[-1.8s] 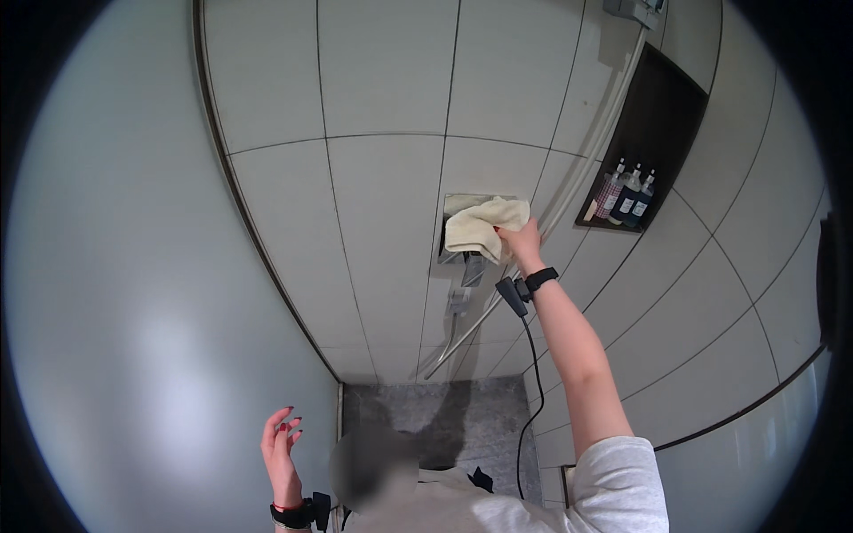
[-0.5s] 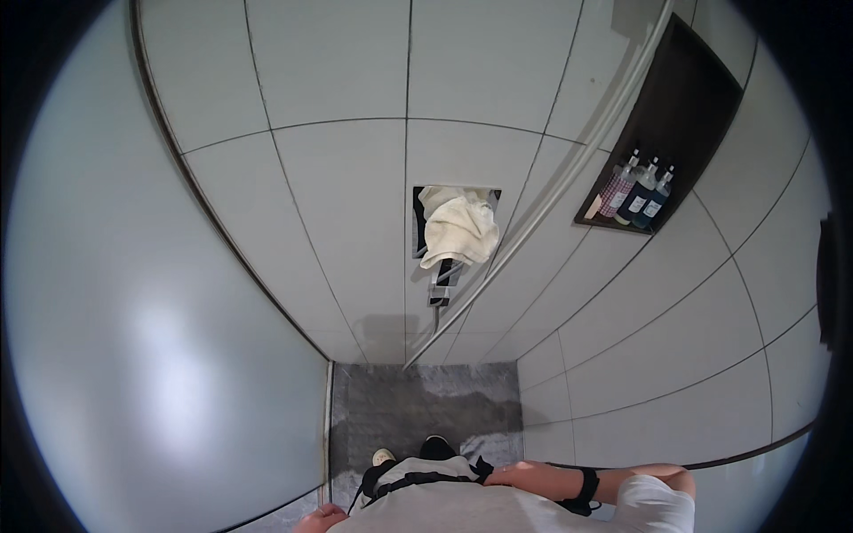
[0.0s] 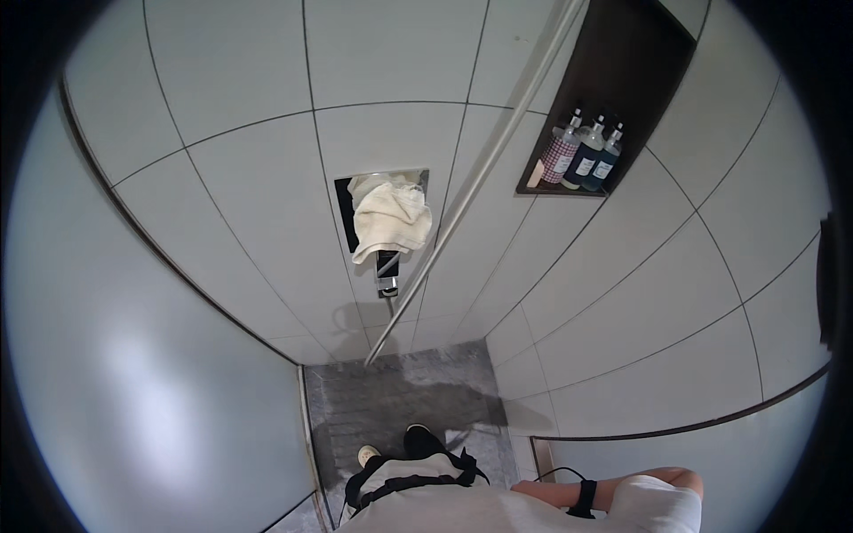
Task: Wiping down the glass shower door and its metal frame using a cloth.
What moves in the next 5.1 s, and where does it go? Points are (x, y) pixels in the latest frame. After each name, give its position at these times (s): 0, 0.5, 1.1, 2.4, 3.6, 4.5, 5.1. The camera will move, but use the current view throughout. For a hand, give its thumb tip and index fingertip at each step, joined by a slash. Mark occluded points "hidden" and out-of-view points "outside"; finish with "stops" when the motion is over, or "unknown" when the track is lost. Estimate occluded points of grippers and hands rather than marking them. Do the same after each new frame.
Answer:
right hand: (514, 517)/(508, 510) outside/(499, 522) outside/(495, 532) (405, 276)/(384, 244) unknown

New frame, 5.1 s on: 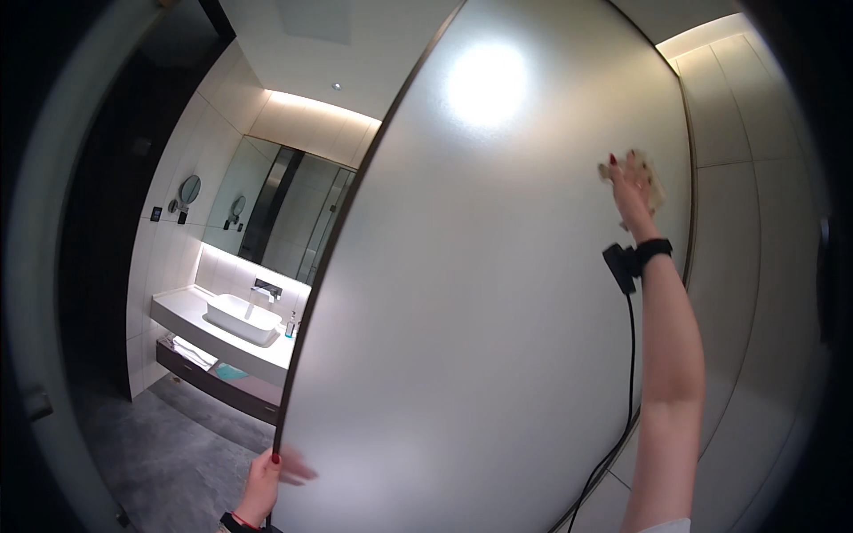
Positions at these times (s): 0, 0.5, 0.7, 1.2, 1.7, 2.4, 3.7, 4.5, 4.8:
cream cleaning cloth: (633, 184) (472, 69) (470, 71) (577, 123) (649, 192) (658, 204) (503, 177) (666, 297) (669, 310)
left hand: (275, 451)/(297, 463) (279, 451)/(303, 471) (271, 448)/(296, 469) (254, 445)/(279, 462) (238, 439)/(255, 451) (212, 407)/(232, 423) (324, 471)/(340, 488) (295, 466)/(305, 479) (298, 464)/(309, 479)
right hand: (607, 163)/(632, 153) (426, 72)/(448, 39) (435, 83)/(443, 44) (546, 127)/(551, 93) (628, 189)/(637, 163) (642, 205)/(647, 186) (446, 182)/(469, 131) (653, 299)/(667, 278) (653, 311)/(668, 292)

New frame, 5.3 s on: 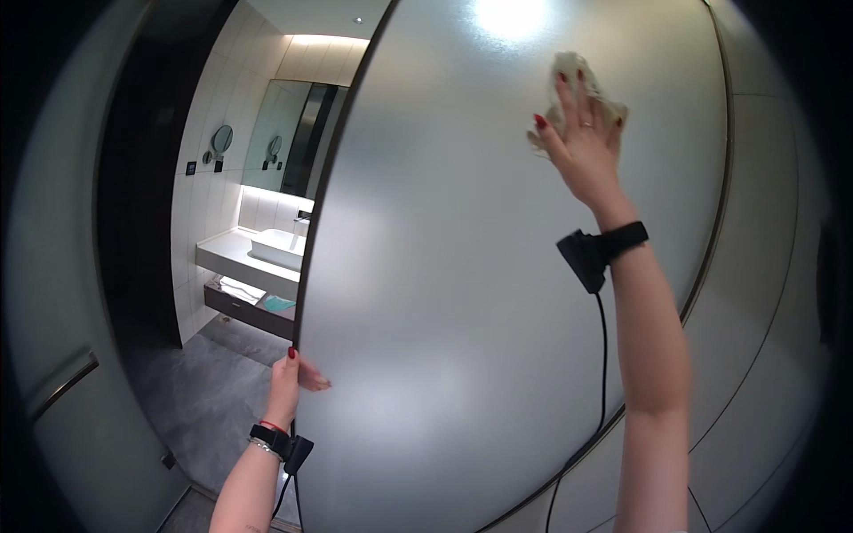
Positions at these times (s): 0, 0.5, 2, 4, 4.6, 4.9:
cream cleaning cloth: (607, 177) (390, 129) (621, 223) (661, 309) (609, 333) (629, 271)
left hand: (291, 347)/(312, 370) (292, 344)/(315, 370) (289, 346)/(310, 362) stops

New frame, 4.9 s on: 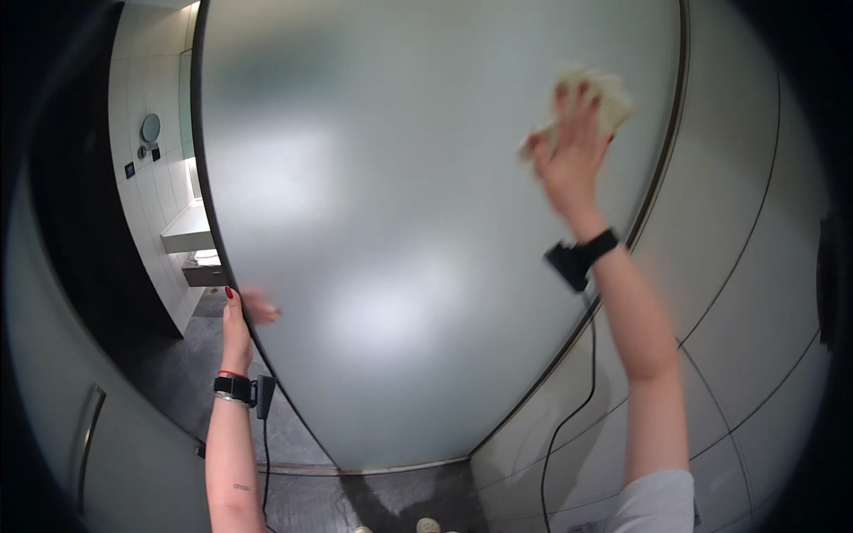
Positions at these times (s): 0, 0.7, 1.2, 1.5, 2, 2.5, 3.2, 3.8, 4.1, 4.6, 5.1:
cream cleaning cloth: (581, 116) (565, 48) (382, 356) (361, 211) (288, 118) (271, 198) (359, 381) (601, 270) (497, 275) (513, 260) (636, 196)
left hand: (229, 287)/(262, 295) (236, 284)/(268, 293) (240, 281)/(275, 290) (237, 285)/(270, 294) (242, 282)/(279, 291) (234, 279)/(277, 286) (263, 269)/(277, 256) (254, 283)/(265, 284) (249, 287)/(258, 291) (234, 283)/(247, 284) (226, 286)/(236, 283)
right hand: (532, 141)/(560, 95) (514, 85)/(527, 29) (402, 374)/(364, 367) (372, 260)/(328, 227) (266, 160)/(234, 115) (261, 249)/(230, 212) (376, 395)/(354, 387) (569, 275)/(593, 253) (455, 293)/(478, 258) (491, 281)/(495, 244) (603, 211)/(632, 190)

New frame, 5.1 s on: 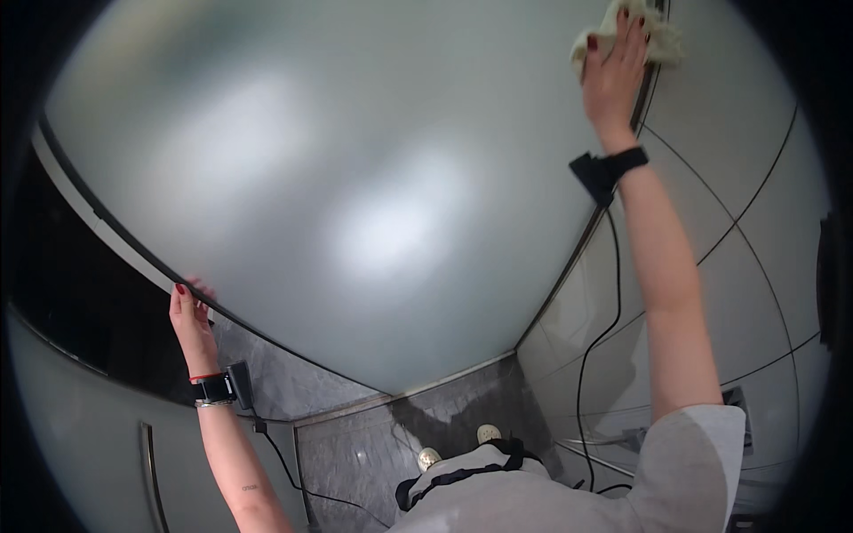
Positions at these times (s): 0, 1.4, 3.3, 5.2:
cream cleaning cloth: (626, 39) (548, 221) (482, 281) (334, 328)
left hand: (181, 288)/(192, 279) (184, 277)/(203, 272) (179, 280)/(199, 271) (207, 248)/(230, 253)
right hand: (585, 62)/(620, 33) (539, 203)/(574, 203) (464, 282)/(467, 273) (342, 313)/(326, 313)

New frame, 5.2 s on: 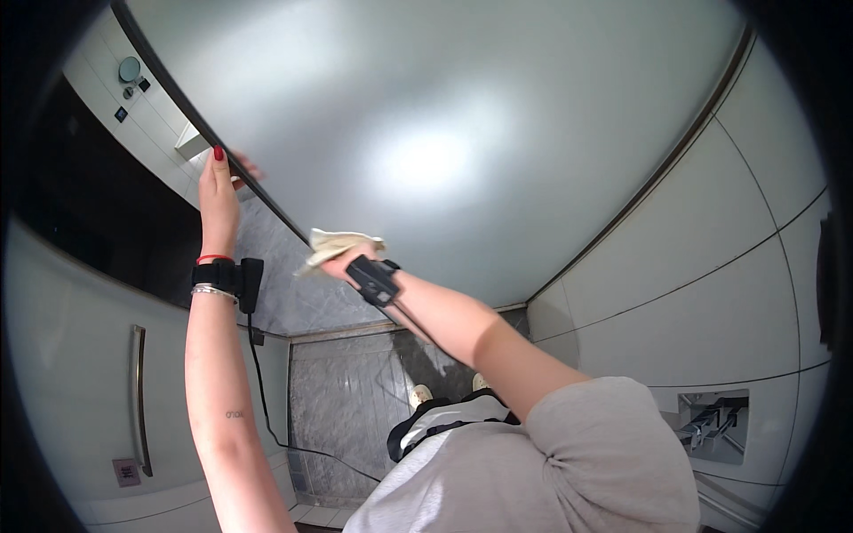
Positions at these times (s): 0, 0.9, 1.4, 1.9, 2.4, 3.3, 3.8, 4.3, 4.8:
cream cleaning cloth: (339, 249) (479, 205) (548, 141) (424, 195) (327, 249) (308, 254) (558, 222) (316, 270) (552, 232)
left hand: (219, 147)/(242, 156) (189, 179)/(208, 178) (186, 187)/(207, 183) (233, 253)/(213, 230) (268, 380)/(262, 369) (273, 449)/(271, 435) (281, 452)/(280, 439) (274, 452)/(273, 439) (285, 452)/(285, 440)
right hand: (348, 234)/(331, 233) (437, 222)/(472, 196) (512, 137)/(562, 126) (423, 214)/(396, 201) (352, 262)/(320, 261) (335, 275)/(303, 272) (562, 232)/(544, 231) (339, 281)/(314, 282) (552, 246)/(535, 243)

